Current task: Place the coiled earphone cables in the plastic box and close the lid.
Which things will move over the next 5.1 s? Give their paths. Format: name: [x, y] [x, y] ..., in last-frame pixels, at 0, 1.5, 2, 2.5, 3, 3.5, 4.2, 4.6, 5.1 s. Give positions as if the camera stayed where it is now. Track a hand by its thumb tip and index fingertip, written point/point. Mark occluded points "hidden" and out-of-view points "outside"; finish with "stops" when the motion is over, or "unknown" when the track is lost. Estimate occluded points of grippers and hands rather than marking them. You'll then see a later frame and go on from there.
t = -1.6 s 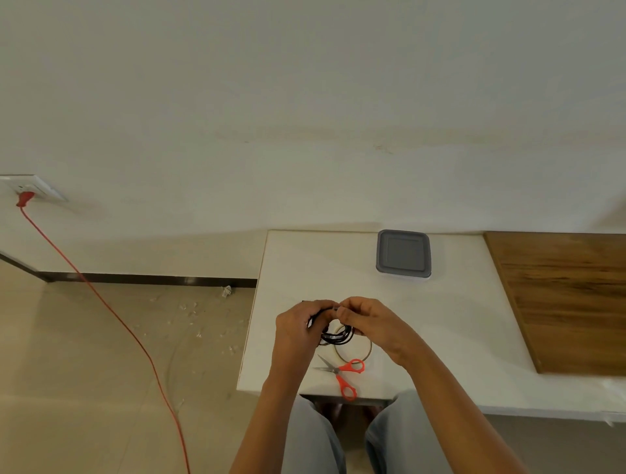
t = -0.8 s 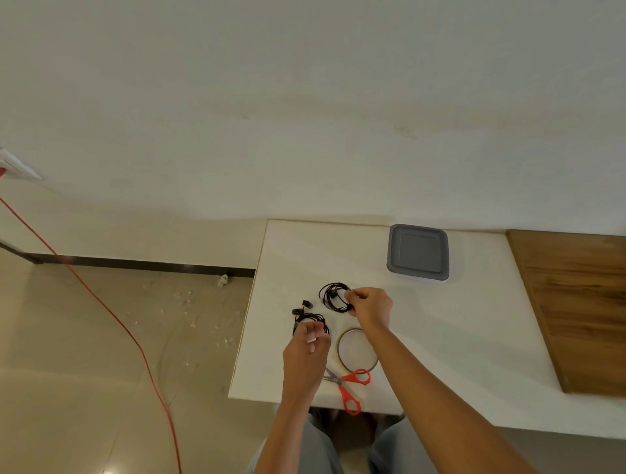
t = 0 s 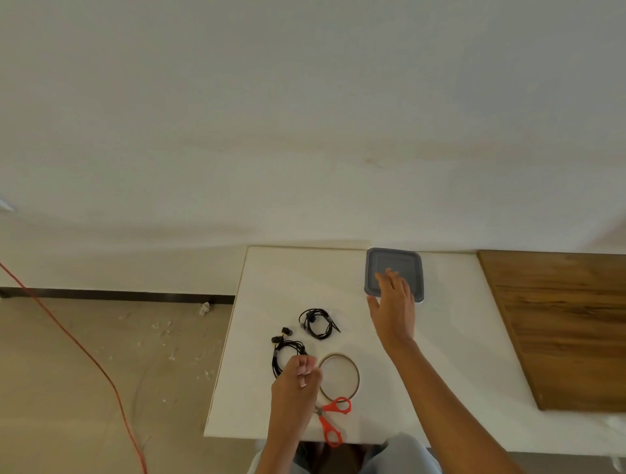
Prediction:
small coiled black earphones: [317, 324] [317, 324] [317, 324] [317, 324] [321, 326] [345, 299] [368, 307] stops
gray square lid: [394, 271] [361, 294] [444, 325] [434, 322] stops
clear plastic box: [383, 293] [353, 315] [374, 305] stops
left hand: [316, 367]/[316, 373] [347, 339]/[351, 344] [340, 333]/[345, 338] [301, 317]/[297, 315] [315, 317]/[318, 312] [341, 291]/[342, 294] [350, 306]/[358, 309] [324, 292]/[334, 285] [280, 357]/[267, 354]
right hand: [373, 298]/[379, 276] [390, 295]/[386, 301] [472, 359]/[467, 354] [372, 300]/[364, 292] [327, 379]/[320, 355] [361, 294]/[360, 284] [389, 310]/[381, 313] [388, 291]/[387, 287] [297, 352]/[308, 359]

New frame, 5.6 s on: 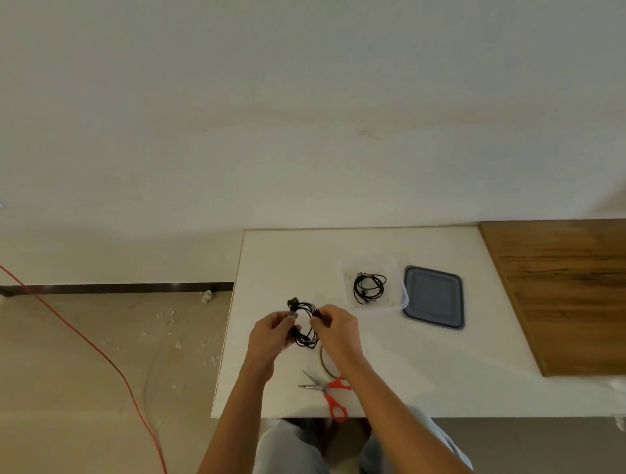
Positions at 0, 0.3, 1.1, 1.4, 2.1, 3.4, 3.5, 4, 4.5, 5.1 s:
larger coiled black earphones: [305, 324] [356, 287] [371, 282] [371, 286] [371, 286] hidden hidden hidden hidden hidden
gray square lid: [433, 296] [433, 296] [433, 296] [433, 296] [392, 255] [380, 283] [380, 283] [380, 286] [375, 287] [374, 286]
clear plastic box: [373, 284] [373, 284] [373, 284] [373, 284] [373, 284] [380, 300] [380, 300] [381, 303] [375, 300] [375, 300]
left hand: [293, 318]/[296, 317] [339, 281]/[344, 280] [353, 277]/[357, 280] [347, 298]/[334, 278] [351, 301]/[344, 287] [351, 291]/[351, 292] [351, 291]/[350, 291] [351, 291]/[350, 293] [343, 257]/[344, 270] [337, 257]/[341, 273]
right hand: [315, 318]/[313, 319] [367, 283]/[363, 271] [384, 275]/[385, 278] [436, 307]/[464, 305] [386, 283]/[395, 266] [404, 288]/[405, 283] [405, 288]/[405, 284] [407, 294]/[409, 290] [398, 254]/[394, 275] [404, 257]/[398, 276]

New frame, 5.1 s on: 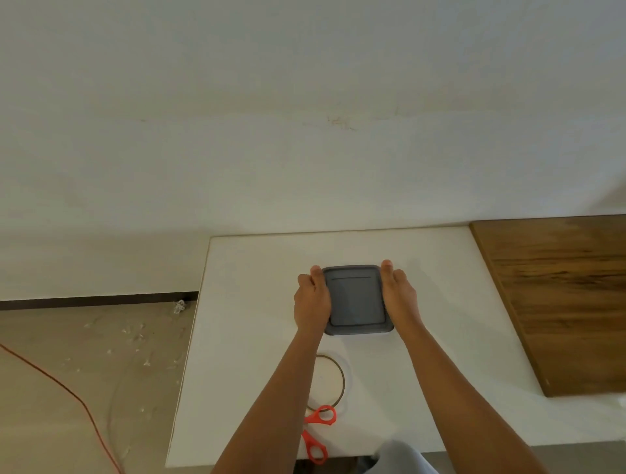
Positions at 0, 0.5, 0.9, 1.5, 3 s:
gray square lid: [356, 299] [344, 260] stops
clear plastic box: [357, 315] [345, 279] stops
roll of clear tape: [326, 382] [326, 382] [326, 382] [370, 348] [409, 262]
red-handled scissors: [313, 428] [313, 428] [313, 428] [325, 432] [393, 330]
left hand: [312, 267]/[318, 285] [310, 270]/[311, 266] [303, 283]/[299, 279] [323, 404]/[307, 388] [395, 318]/[388, 321]
right hand: [389, 265]/[384, 285] [371, 262]/[376, 257] [376, 276]/[385, 278] [381, 360]/[388, 364] [383, 342]/[389, 337]

